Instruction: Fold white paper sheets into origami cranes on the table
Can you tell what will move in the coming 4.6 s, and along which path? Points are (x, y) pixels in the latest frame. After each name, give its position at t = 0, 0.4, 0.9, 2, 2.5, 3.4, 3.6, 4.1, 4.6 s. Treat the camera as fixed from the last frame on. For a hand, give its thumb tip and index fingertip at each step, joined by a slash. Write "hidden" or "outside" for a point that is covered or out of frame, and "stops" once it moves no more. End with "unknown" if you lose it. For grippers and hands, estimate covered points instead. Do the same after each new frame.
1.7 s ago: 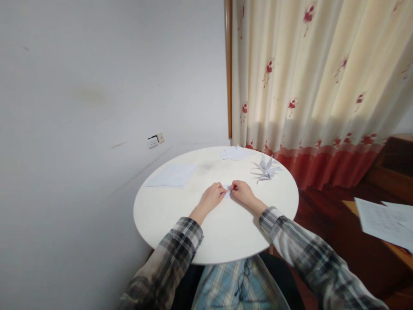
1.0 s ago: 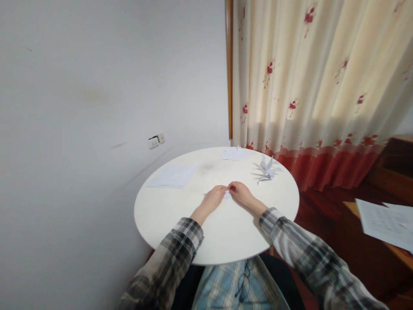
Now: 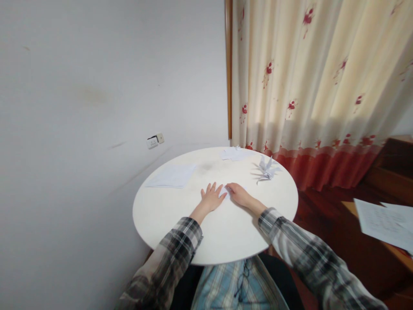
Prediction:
left hand: (225, 194)/(222, 186) (220, 194)/(221, 189) (210, 190)/(214, 189) (222, 188)/(224, 184) (217, 187)/(221, 186) (215, 189)/(219, 186) stops
right hand: (231, 192)/(225, 188) (231, 191)/(226, 190) (231, 186)/(229, 188) (225, 188)/(223, 186) (233, 186)/(227, 185) (238, 185)/(233, 184) (240, 184)/(236, 184) (241, 183)/(237, 183) (239, 183)/(234, 181)

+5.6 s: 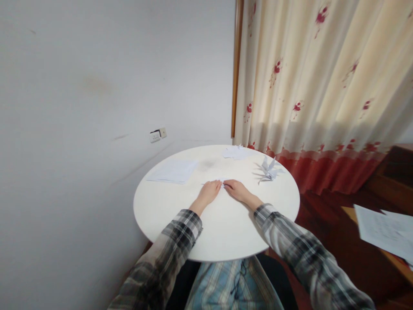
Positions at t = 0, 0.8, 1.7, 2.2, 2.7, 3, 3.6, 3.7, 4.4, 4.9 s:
left hand: (221, 186)/(223, 184) (218, 186)/(222, 186) (221, 186)/(222, 187) (222, 183)/(223, 182) (220, 184)/(222, 185) (216, 183)/(219, 183) (214, 182)/(216, 184) (214, 182)/(215, 183) (212, 185)/(219, 173) (219, 188)/(224, 184)
right hand: (225, 186)/(221, 185) (228, 187)/(225, 186) (227, 187)/(227, 186) (230, 183)/(227, 183) (230, 184)/(227, 184) (231, 182)/(227, 178) (230, 183)/(225, 177) (229, 184)/(225, 179) (231, 187)/(226, 187) (229, 190)/(224, 186)

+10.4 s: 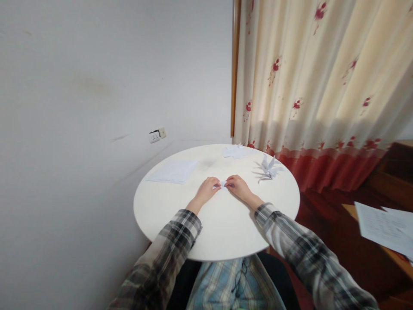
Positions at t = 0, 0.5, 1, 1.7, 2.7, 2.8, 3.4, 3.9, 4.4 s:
partly folded white paper crane: (222, 184) (223, 185) (223, 185) (223, 184) (223, 192) stops
left hand: (221, 188)/(221, 187) (220, 188)/(222, 188) (219, 188)/(221, 189) (221, 188)/(220, 189) (221, 187)/(224, 184) (222, 187)/(224, 185) (223, 190)/(224, 183) (227, 196)/(225, 184) (227, 199)/(225, 184)

